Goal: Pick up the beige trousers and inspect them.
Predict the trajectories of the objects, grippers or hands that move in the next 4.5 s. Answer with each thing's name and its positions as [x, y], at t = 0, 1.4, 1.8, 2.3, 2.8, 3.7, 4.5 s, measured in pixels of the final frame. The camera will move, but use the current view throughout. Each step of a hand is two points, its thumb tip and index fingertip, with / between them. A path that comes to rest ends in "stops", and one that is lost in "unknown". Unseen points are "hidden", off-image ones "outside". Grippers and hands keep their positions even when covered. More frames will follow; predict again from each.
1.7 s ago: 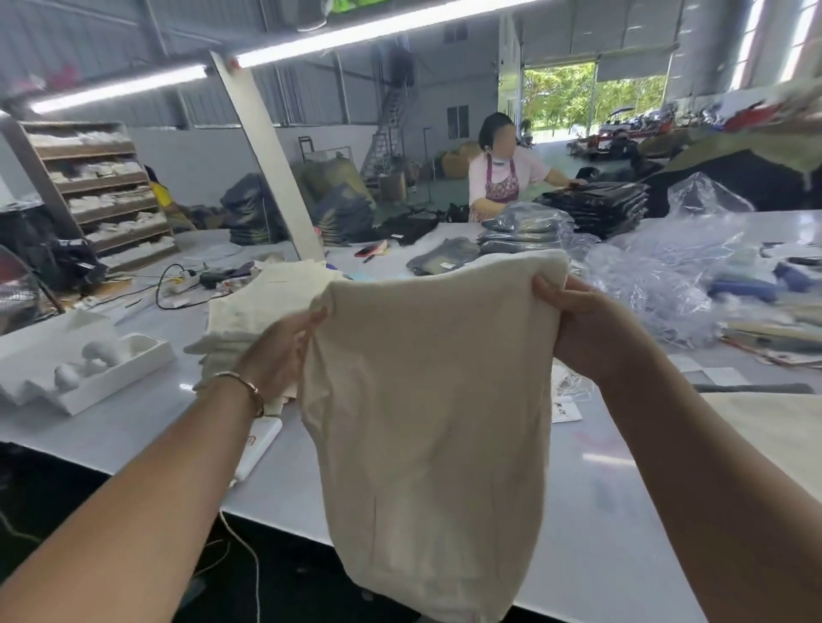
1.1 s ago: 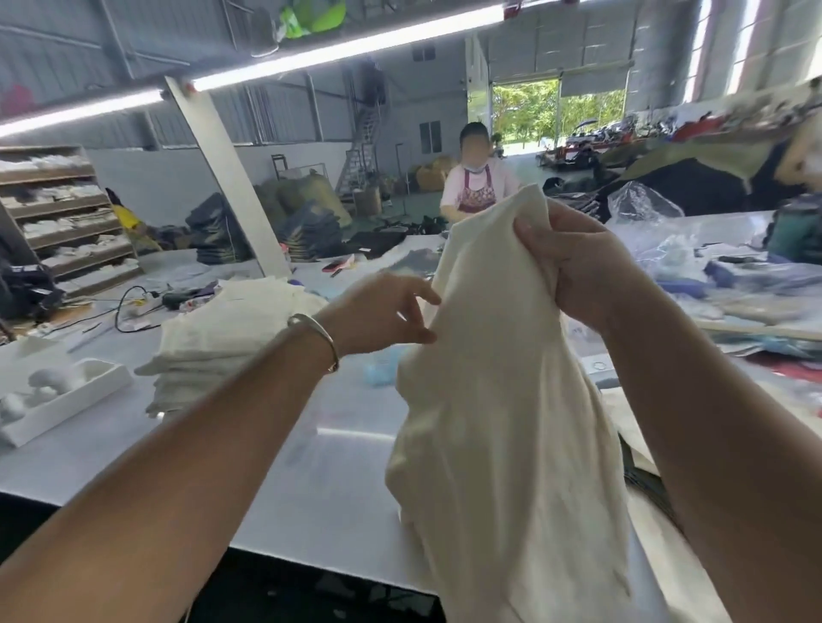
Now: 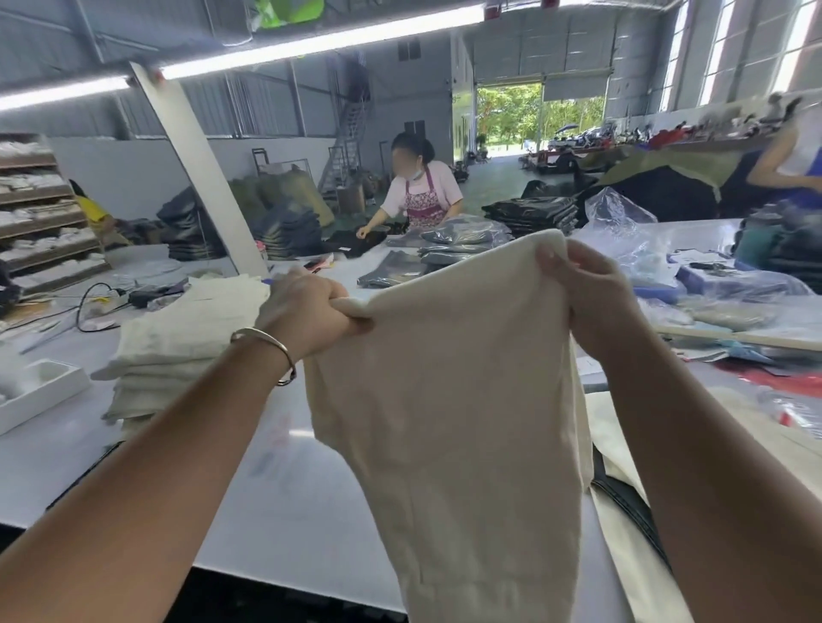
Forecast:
beige trousers: [462, 417] [392, 461] [376, 453] [379, 435] [401, 464] [395, 442] [369, 440]
left hand: [374, 322]/[350, 320] [295, 446]/[289, 450] [299, 445]/[292, 417] [383, 431]/[381, 417] [396, 441]/[389, 433] [388, 390]/[372, 384] [484, 451]/[469, 447]
right hand: [541, 249]/[530, 248] [391, 496]/[411, 495] [407, 472]/[425, 457] [454, 447]/[457, 439] [476, 445]/[496, 442] [470, 424]/[460, 415] [465, 414]/[472, 419]

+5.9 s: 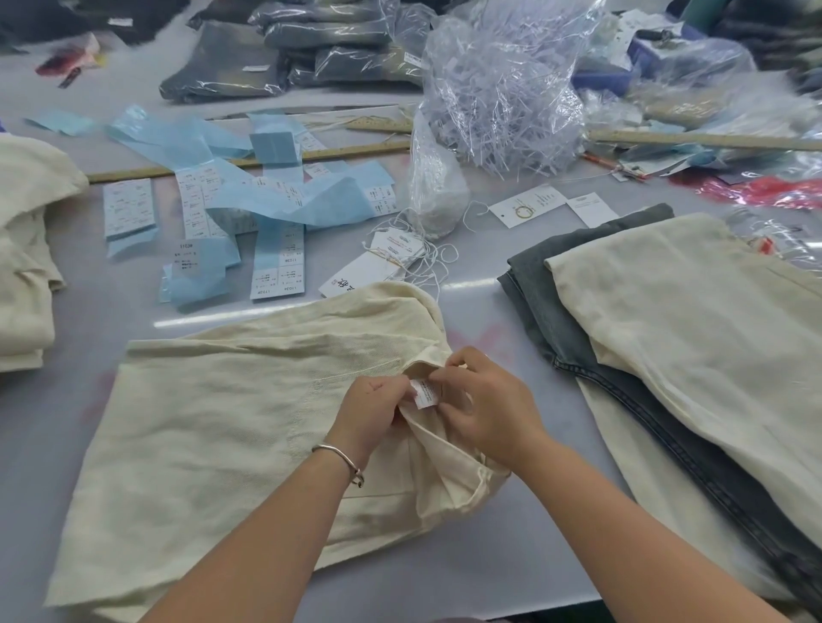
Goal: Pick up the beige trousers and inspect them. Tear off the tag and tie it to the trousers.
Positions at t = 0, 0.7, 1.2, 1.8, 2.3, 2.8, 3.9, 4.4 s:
beige trousers: [270, 443] [267, 444] [348, 444] [302, 394] stops
short blue-backed label sheet: [130, 212] [130, 212] [130, 212] [121, 209] [118, 266] [133, 270] [127, 276] [133, 278]
small white size sticker: hidden hidden hidden hidden [133, 276] [150, 281] [151, 297] [155, 302]
left hand: [410, 386]/[409, 401] [410, 390]/[408, 415] [154, 338]/[159, 340] [130, 248]/[133, 224] [121, 303]/[140, 303] [159, 290]/[144, 277] [138, 294]/[120, 275] [143, 286]/[134, 283]
right hand: [439, 403]/[428, 376] [433, 404]/[429, 404] [262, 351]/[247, 324] [188, 323]/[171, 286] [173, 287]/[150, 276] [193, 282]/[173, 277] [149, 287]/[146, 272] [138, 275]/[144, 279]

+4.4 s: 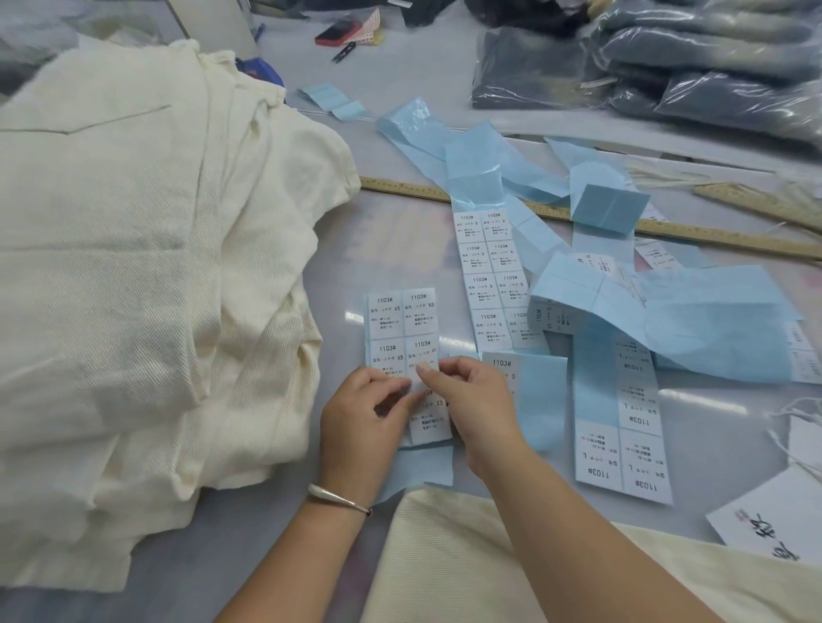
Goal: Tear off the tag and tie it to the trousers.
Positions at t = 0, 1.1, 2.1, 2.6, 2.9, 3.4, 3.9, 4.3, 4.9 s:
small white size sticker: [429, 419] [426, 417] outside outside outside outside outside outside outside
left hand: [420, 389]/[409, 378] [412, 393]/[409, 397] outside outside outside unknown
right hand: [418, 369]/[422, 376] [432, 364]/[432, 374] outside outside outside outside outside outside outside

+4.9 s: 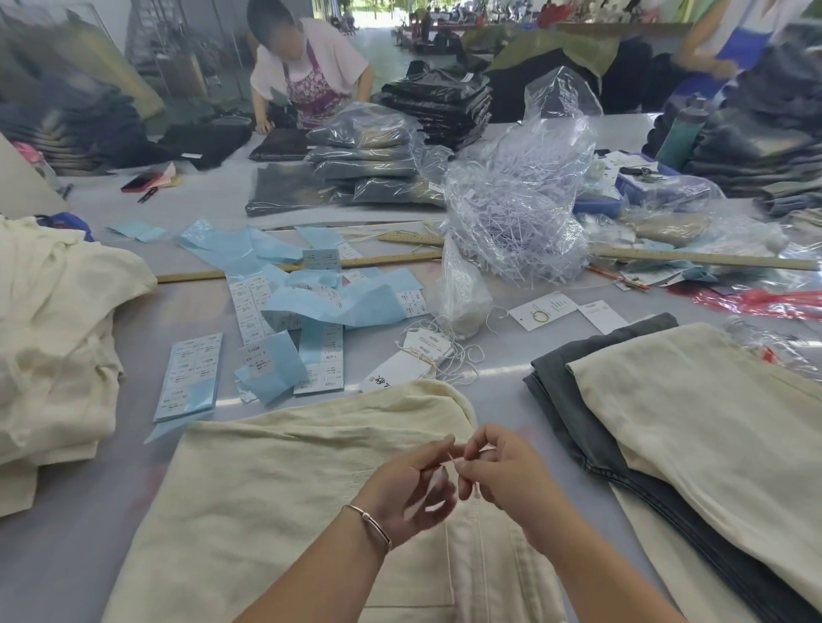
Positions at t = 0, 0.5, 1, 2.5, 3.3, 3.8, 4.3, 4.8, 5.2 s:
small white size sticker: [437, 488] [432, 541] [420, 529] [388, 413] [351, 375] [327, 378] [357, 456] [438, 505] [479, 527]
white hang tag with calligraphy: [393, 372] [393, 372] [393, 372] [393, 372] [382, 381] [378, 379] [407, 354] [458, 457] [491, 479]
white tag string: [459, 456] [451, 466] [438, 448] [466, 463] [466, 463] [466, 463] [466, 463] hidden hidden
left hand: [458, 437]/[470, 455] [462, 473]/[466, 495] [448, 455]/[444, 491] [387, 440]/[379, 391] [339, 399]/[332, 358] [301, 397]/[301, 358] [368, 382]/[372, 398] [473, 424]/[449, 446] [495, 437]/[493, 458]
right hand: [458, 467]/[468, 458] [445, 453]/[443, 462] [446, 447]/[436, 456] [459, 402]/[458, 384] [396, 381]/[370, 364] [396, 376]/[383, 367] [401, 318]/[414, 321] [442, 392]/[451, 414] [463, 403]/[466, 426]

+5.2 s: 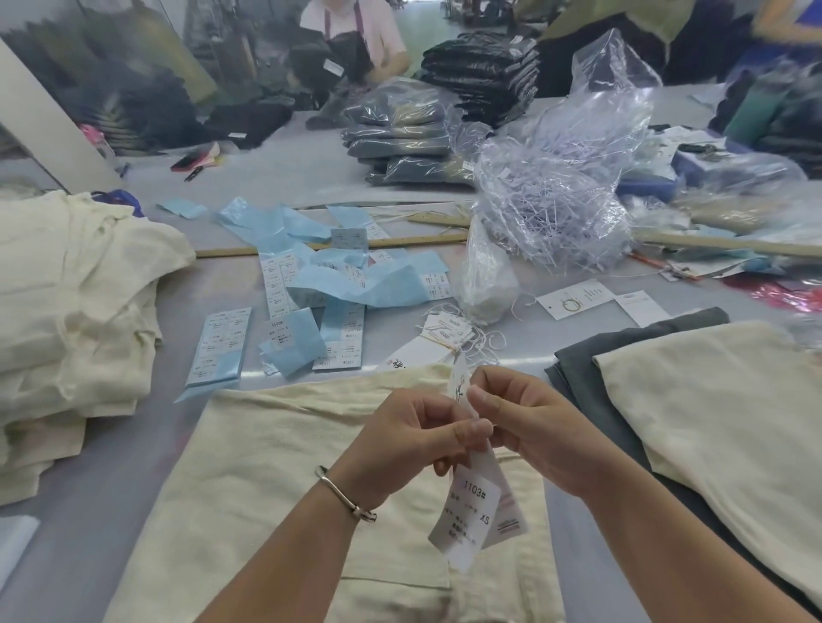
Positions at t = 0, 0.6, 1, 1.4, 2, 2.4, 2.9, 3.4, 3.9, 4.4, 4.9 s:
small white size sticker: [465, 516] [454, 513] [458, 409] [465, 404] [468, 403] [450, 407] [443, 408] [440, 443] [389, 451] [392, 457] [340, 479]
white hang tag with calligraphy: [485, 469] [506, 435] [476, 418] [476, 407] [480, 400] [457, 413] [446, 422] [440, 441] [393, 448] [396, 453] [338, 471]
white tag string: hidden hidden hidden hidden hidden hidden hidden hidden [472, 454] [461, 427] [475, 458]
left hand: [492, 427]/[486, 448] [481, 431]/[475, 439] [462, 406]/[453, 366] [478, 418]/[462, 357] [493, 425]/[448, 330] [472, 426]/[471, 398] [468, 426]/[468, 409] [464, 424]/[459, 425] [400, 398]/[389, 426] [382, 415]/[399, 410] [341, 424]/[357, 442]
right hand: [461, 389]/[466, 413] [503, 384]/[479, 345] [484, 466]/[474, 365] [484, 458]/[473, 351] [486, 446]/[479, 342] [461, 419]/[459, 354] [436, 411]/[443, 355] [470, 392]/[452, 367] [461, 467]/[472, 450] [460, 422]/[474, 430] [455, 408]/[450, 410]

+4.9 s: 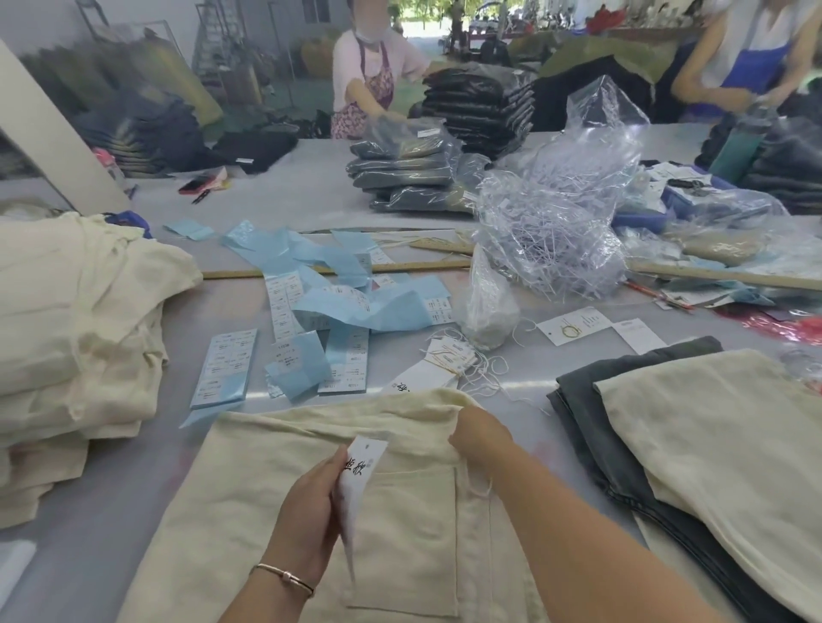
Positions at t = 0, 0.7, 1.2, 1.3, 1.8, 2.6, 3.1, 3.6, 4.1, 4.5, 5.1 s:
beige trousers: [334, 514] [334, 514] [334, 514] [334, 514] [334, 514] [334, 514] [334, 514] [349, 519] [348, 510] [349, 505] [346, 502]
small white size sticker: [351, 504] [426, 488] [447, 497] [459, 502] [469, 499] hidden hidden hidden hidden hidden hidden
white hang tag with calligraphy: [353, 495] [429, 481] [449, 484] [459, 496] [469, 495] hidden hidden [594, 458] [559, 457] [556, 464] [555, 467]
white tag string: [479, 483] [468, 414] [470, 419] [469, 420] [472, 415] [500, 416] [532, 455] [519, 490] [513, 466] [512, 468] [506, 470]
left hand: [351, 448]/[368, 466] [433, 436]/[443, 416] [464, 426]/[464, 423] [467, 424]/[467, 418] [470, 421]/[471, 417] [485, 416]/[492, 421] [524, 452]/[523, 458] [517, 480]/[512, 473] [505, 466]/[507, 473] [503, 480]/[503, 459] [501, 457]/[506, 458]
right hand: [460, 432]/[455, 435] [462, 412]/[473, 424] [464, 415]/[470, 423] [467, 410]/[473, 420] [481, 404]/[488, 417] [521, 412]/[513, 379] [540, 446]/[536, 452] [521, 496]/[519, 501] [513, 473]/[513, 473] [511, 471]/[522, 472] [508, 477]/[518, 469]

